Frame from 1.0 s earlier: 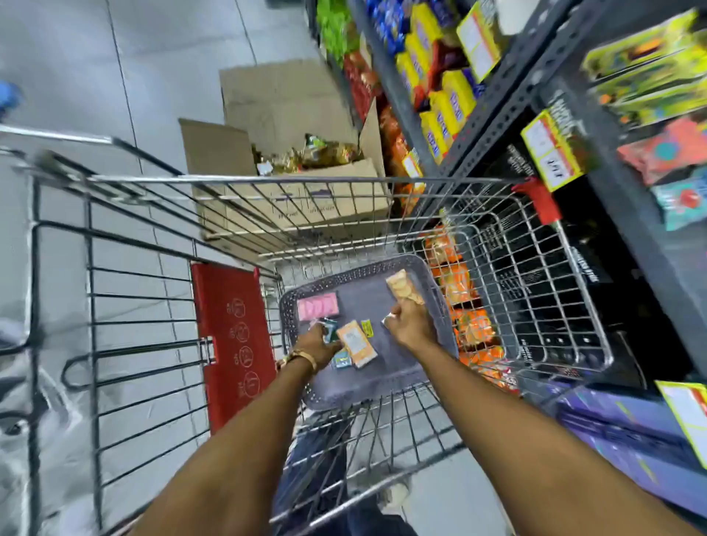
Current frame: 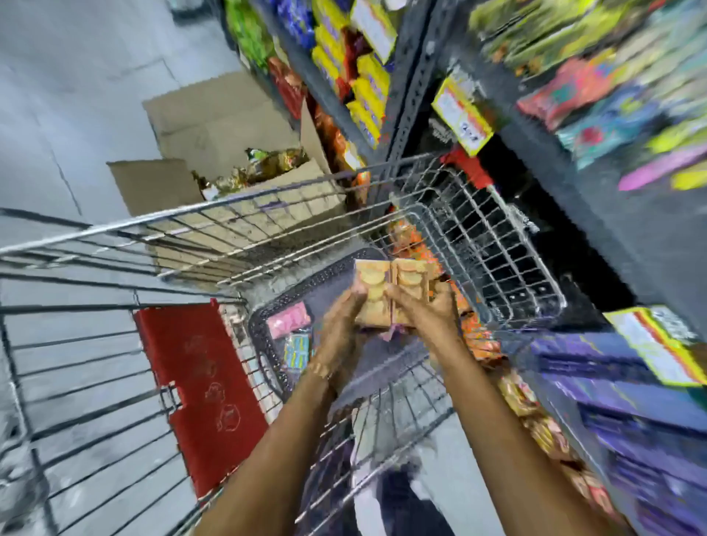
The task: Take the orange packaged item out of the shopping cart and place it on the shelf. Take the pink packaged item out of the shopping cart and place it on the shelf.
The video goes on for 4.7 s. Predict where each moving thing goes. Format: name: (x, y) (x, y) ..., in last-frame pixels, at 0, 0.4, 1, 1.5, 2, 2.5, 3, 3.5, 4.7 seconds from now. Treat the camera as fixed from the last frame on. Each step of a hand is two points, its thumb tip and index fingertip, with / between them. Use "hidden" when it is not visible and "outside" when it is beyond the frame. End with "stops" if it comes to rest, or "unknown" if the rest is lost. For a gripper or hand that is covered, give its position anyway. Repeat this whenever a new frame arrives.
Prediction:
orange packaged item: (372, 293) outside outside outside outside hidden hidden hidden hidden
orange packaged item: (411, 291) outside outside outside outside hidden hidden hidden hidden
pink packaged item: (288, 320) (288, 320) (288, 320) (288, 320) (288, 320) (288, 320) (301, 314) (318, 313) outside
pink packaged item: hidden (380, 327) (380, 327) (380, 327) (380, 327) (380, 327) (362, 318) (364, 303) outside
left hand: (369, 290)/(383, 292) outside outside outside (668, 377)/(686, 349) (305, 347)/(307, 353) (300, 330)/(289, 307) (338, 325)/(305, 311) outside
right hand: (384, 291)/(403, 279) outside outside outside outside (327, 349)/(326, 340) (375, 341)/(381, 322) (350, 320)/(370, 318) outside

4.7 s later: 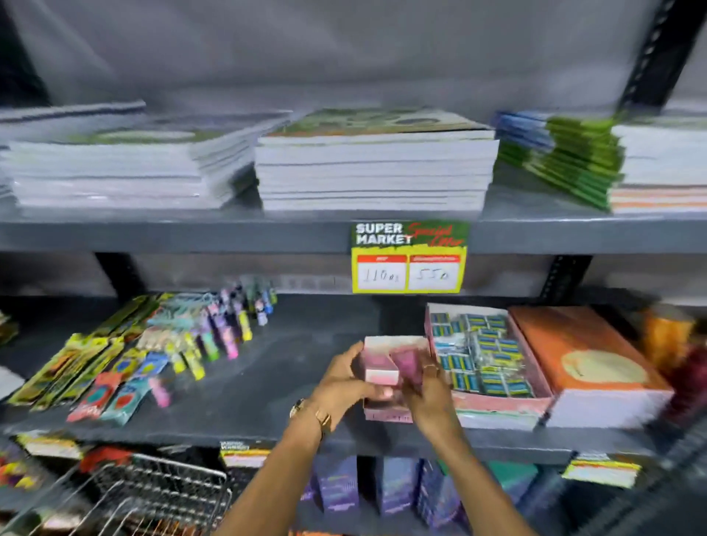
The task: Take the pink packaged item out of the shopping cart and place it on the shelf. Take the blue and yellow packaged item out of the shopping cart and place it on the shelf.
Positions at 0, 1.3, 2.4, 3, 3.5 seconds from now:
blue and yellow striped packet: outside outside outside outside (333, 429)
blue and yellow striped packet: outside outside outside outside (396, 401)
left hand: (390, 401)/(389, 364) outside outside outside (327, 431)/(328, 422)
right hand: (397, 383)/(404, 362) outside outside (127, 532)/(136, 518) (414, 406)/(423, 405)

